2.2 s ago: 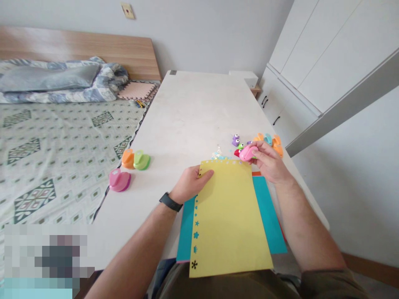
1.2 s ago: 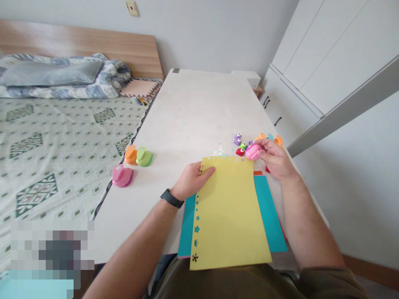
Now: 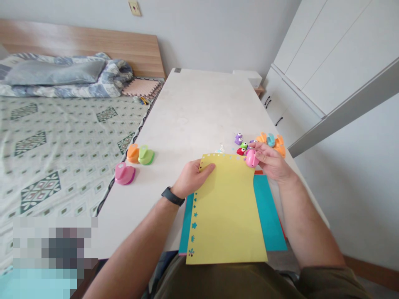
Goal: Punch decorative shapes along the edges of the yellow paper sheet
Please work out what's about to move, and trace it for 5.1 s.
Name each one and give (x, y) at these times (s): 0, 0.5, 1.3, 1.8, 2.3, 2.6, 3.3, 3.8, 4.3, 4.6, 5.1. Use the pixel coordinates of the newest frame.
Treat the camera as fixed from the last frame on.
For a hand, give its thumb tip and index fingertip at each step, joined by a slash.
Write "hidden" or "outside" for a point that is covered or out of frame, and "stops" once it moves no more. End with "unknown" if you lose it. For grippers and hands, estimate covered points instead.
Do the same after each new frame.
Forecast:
right hand: (256, 153)/(251, 146) (255, 151)/(250, 148) (254, 151)/(251, 148) (253, 152)/(253, 149) (252, 152)/(257, 152) (252, 151)/(258, 150) (256, 148)/(257, 148) stops

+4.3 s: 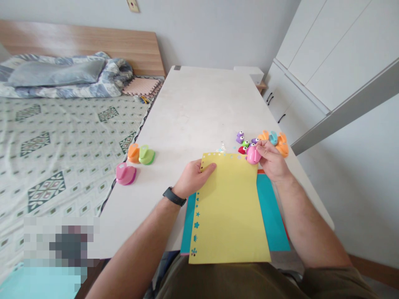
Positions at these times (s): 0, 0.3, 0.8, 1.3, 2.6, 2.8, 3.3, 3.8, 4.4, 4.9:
light pink craft punch: (253, 155) (254, 153) (252, 154) (254, 153) (266, 148) (271, 151) (268, 165) (268, 165) (265, 167) (265, 167)
right hand: (258, 146)/(259, 147) (260, 144)/(261, 147) (258, 145)/(258, 148) (260, 144)/(261, 147) (274, 139)/(274, 142) (277, 140)/(277, 141) (259, 154)/(256, 145) (260, 154)/(258, 148) (257, 155)/(255, 154) (256, 155)/(256, 155)

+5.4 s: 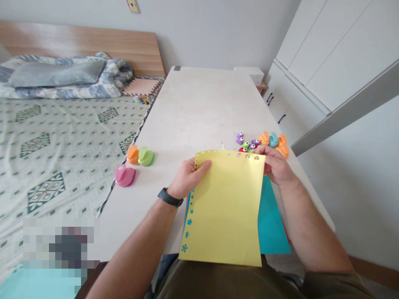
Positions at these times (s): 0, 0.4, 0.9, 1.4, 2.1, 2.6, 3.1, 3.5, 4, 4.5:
yellow paper sheet: (225, 204) (224, 204) (224, 204) (226, 204) (225, 220) (223, 220) (224, 210) (225, 205) (226, 205) (225, 211)
light pink craft punch: (267, 168) (267, 168) (268, 169) (264, 167) (255, 164) (243, 157) (261, 152) (262, 149) (265, 151) (260, 154)
left hand: (212, 164)/(215, 163) (212, 163)/(215, 164) (212, 163)/(214, 165) (214, 166)/(218, 165) (219, 187)/(227, 186) (218, 190)/(225, 189) (213, 169)/(219, 167) (213, 166)/(217, 163) (214, 165)/(217, 164) (213, 169)/(217, 167)
right hand: (257, 158)/(257, 158) (256, 158)/(258, 159) (257, 158)/(258, 159) (254, 154)/(254, 154) (243, 153)/(244, 154) (240, 150)/(238, 149) (265, 140)/(262, 141) (273, 136)/(266, 141) (278, 134)/(269, 143) (271, 135)/(259, 145)

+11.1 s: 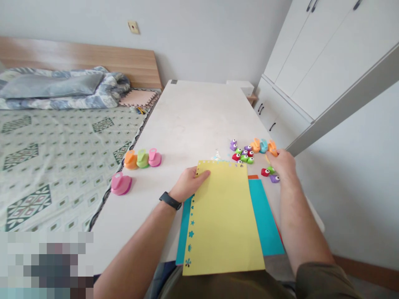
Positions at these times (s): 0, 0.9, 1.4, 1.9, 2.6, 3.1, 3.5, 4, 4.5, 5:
yellow paper sheet: (223, 214) (224, 212) (224, 209) (225, 203) (225, 198) stops
large orange craft punch: (272, 158) (262, 152) (258, 151) (255, 151) (248, 150) (245, 152) stops
left hand: (213, 173)/(214, 175) (214, 172)/(215, 172) (210, 170)/(212, 169) (209, 167)/(211, 168) (208, 163)/(210, 165) stops
right hand: (267, 153)/(272, 155) (267, 140)/(264, 148) (263, 142)/(257, 146) (262, 142)/(253, 146) (257, 143)/(247, 149) (249, 149)/(244, 149) stops

